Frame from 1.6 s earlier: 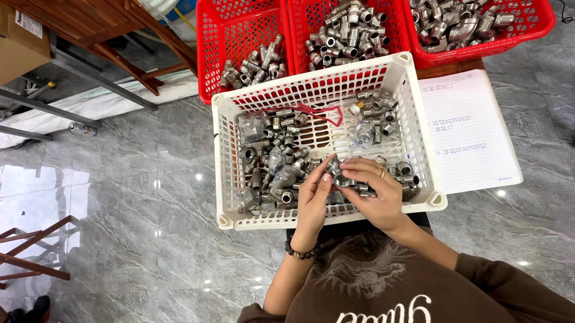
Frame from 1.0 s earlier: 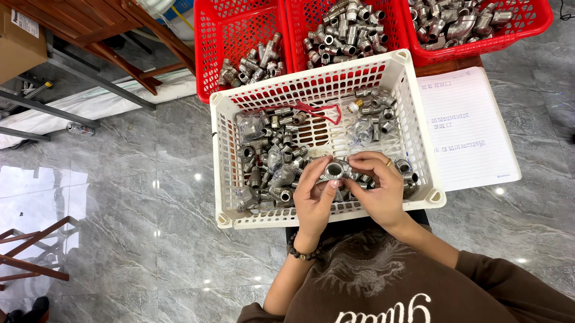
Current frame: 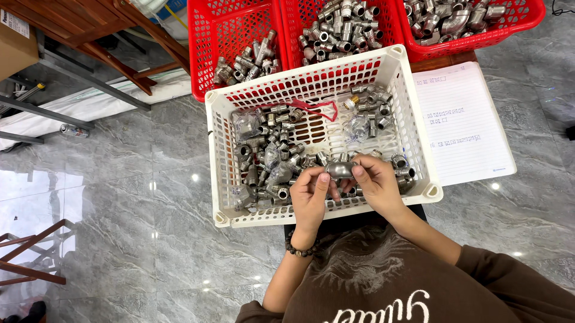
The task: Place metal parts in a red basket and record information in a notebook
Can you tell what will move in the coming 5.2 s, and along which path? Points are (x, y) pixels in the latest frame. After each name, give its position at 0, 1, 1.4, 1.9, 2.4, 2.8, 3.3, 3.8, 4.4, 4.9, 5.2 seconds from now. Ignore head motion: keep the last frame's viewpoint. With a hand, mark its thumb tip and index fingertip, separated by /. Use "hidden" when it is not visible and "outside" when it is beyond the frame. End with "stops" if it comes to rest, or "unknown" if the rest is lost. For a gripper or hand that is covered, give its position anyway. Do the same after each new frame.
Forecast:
steel elbow pipe fitting: (340, 169) (337, 167) (447, 5) hidden hidden hidden hidden hidden hidden hidden hidden
blue ballpoint pen: hidden hidden hidden hidden hidden hidden (436, 153) (509, 143) (488, 164) (473, 161) (491, 161)
left hand: (324, 174)/(330, 170) (319, 169)/(324, 154) (323, 171)/(328, 160) (323, 171)/(330, 164) (330, 174)/(337, 168) (331, 174)/(339, 168) stops
right hand: (349, 164)/(345, 179) (338, 179)/(338, 157) (435, 19)/(451, 14) (433, 23)/(441, 5) (392, 143)/(397, 134) (398, 151)/(404, 143) (438, 142)/(425, 139) (479, 131)/(466, 140) (440, 139)/(452, 144) (435, 143)/(441, 151) (444, 141)/(449, 149)

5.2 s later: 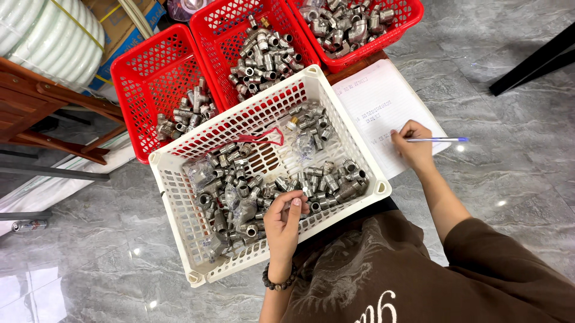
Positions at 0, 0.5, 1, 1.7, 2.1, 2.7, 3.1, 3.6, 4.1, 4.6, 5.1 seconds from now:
straight steel threaded fitting: hidden hidden hidden hidden (317, 168) (285, 187) (280, 187) (288, 197) (287, 196) (285, 187) (283, 194)
left hand: (296, 200)/(302, 192) (294, 199)/(301, 192) (295, 198)/(302, 191) (295, 199)/(301, 192) (294, 199)/(300, 192) (283, 202)/(278, 188) (283, 198)/(272, 189) (287, 200)/(277, 193) (284, 200)/(275, 192) (285, 203)/(275, 191) (290, 202)/(276, 192)
right hand: (389, 134)/(396, 139) (352, 133)/(349, 131) (341, 125)/(332, 121) (331, 192)/(328, 170) (312, 178)/(307, 166) (287, 202)/(282, 177) (288, 195)/(284, 179) (289, 197)/(287, 188) (294, 199)/(291, 189) (293, 198)/(292, 187) (290, 205)/(290, 195)

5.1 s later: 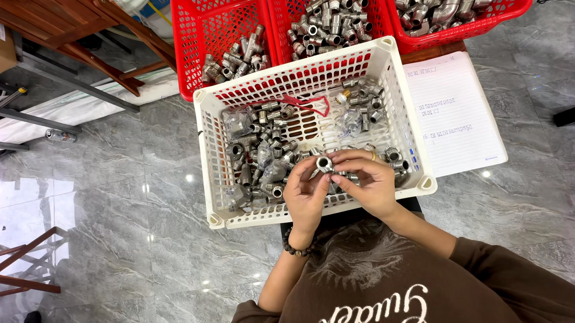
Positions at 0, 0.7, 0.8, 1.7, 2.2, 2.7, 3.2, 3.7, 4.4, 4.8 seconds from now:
straight steel threaded fitting: (324, 164) (335, 167) (336, 165) (330, 163) (333, 168) (330, 160) (370, 15) (359, 22) (368, 25) (368, 25)
left hand: (328, 174)/(316, 160) (333, 176)/(320, 159) (332, 174)/(320, 159) (323, 172)/(316, 157) (328, 173)/(323, 155) (323, 172)/(314, 159) (317, 174)/(320, 167) (314, 175)/(317, 170) (319, 175)/(324, 169) (319, 174)/(324, 169)
right hand: (329, 176)/(332, 167) (338, 172)/(341, 156) (339, 167)/(339, 151) (333, 174)/(341, 149) (329, 178)/(336, 162) (336, 162)/(331, 148) (374, 20)/(376, 20) (369, 2)/(368, 2) (395, 140)/(399, 127) (420, 137)/(413, 130)

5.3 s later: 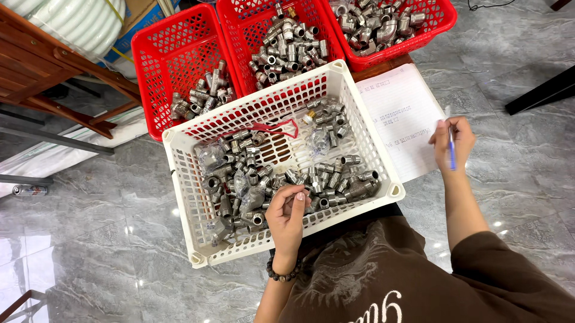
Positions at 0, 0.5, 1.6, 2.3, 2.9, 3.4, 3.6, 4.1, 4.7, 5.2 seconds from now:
blue ballpoint pen: (450, 140) (449, 115) (395, 146) hidden hidden hidden hidden hidden hidden hidden
straight steel threaded fitting: (350, 160) (350, 160) (350, 160) (345, 156) (340, 154) (312, 176) (310, 180) (313, 187) (316, 182) (314, 188)
left hand: (299, 194)/(304, 189) (298, 193)/(302, 186) (301, 192)/(305, 186) (301, 192)/(306, 186) (301, 193)/(305, 187) (304, 192)/(298, 177) (304, 191)/(294, 177) (314, 192)/(304, 184) (305, 190)/(301, 176) (304, 189)/(303, 175)
right hand: (434, 120)/(437, 129) (404, 105)/(414, 112) (380, 125)/(374, 120) (348, 167)/(336, 159) (341, 159)/(340, 154) (323, 181)/(328, 177) (321, 183)/(320, 178) (316, 183)/(307, 175) (318, 193)/(327, 177) (314, 194)/(314, 182)

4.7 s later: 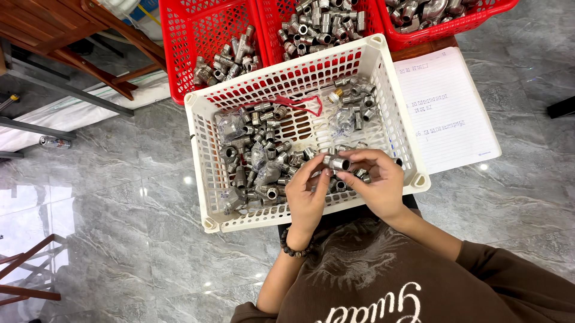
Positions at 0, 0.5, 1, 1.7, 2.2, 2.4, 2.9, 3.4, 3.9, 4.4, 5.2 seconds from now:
straight steel threaded fitting: (336, 162) (333, 169) (321, 164) (328, 171) (330, 169) (331, 160) (315, 17) hidden hidden hidden hidden
left hand: (323, 171)/(320, 155) (321, 169)/(322, 154) (311, 168)/(309, 163) (324, 178)/(320, 167) (320, 175)/(320, 158) (318, 174)/(318, 157) (313, 179)/(318, 168) (316, 178)/(321, 171) (318, 174)/(325, 169) stops
right hand: (336, 174)/(348, 159) (332, 175)/(334, 163) (327, 179)/(329, 167) (334, 175)/(336, 161) (336, 178)/(339, 159) (340, 163)/(337, 148) (308, 21)/(313, 17) (353, 6)/outside (382, 128)/(384, 114) (395, 132)/(399, 126) (442, 94)/(437, 102)

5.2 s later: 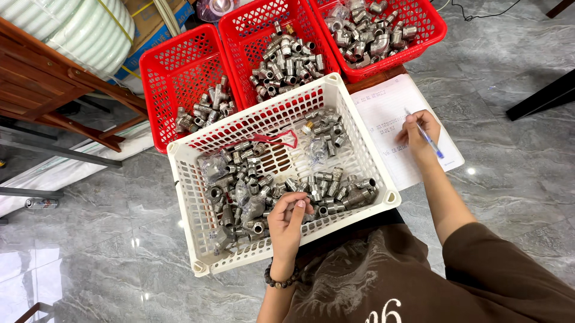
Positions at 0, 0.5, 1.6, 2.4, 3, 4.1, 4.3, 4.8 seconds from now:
straight steel threaded fitting: hidden hidden hidden hidden (329, 168) (303, 192) (301, 187) (303, 192)
left hand: (300, 200)/(306, 195) (300, 200)/(306, 195) (299, 200)/(305, 195) (298, 201)/(303, 196) (299, 201)/(305, 196) (290, 194)/(295, 185) (289, 194)/(292, 186) (304, 198)/(295, 186)
right hand: (404, 114)/(402, 122) (400, 122)/(405, 129) (371, 135)/(365, 134) (340, 171)/(334, 172) (333, 173)/(325, 165) (300, 197)/(299, 185) (302, 194)/(301, 181) (306, 195)/(294, 179)

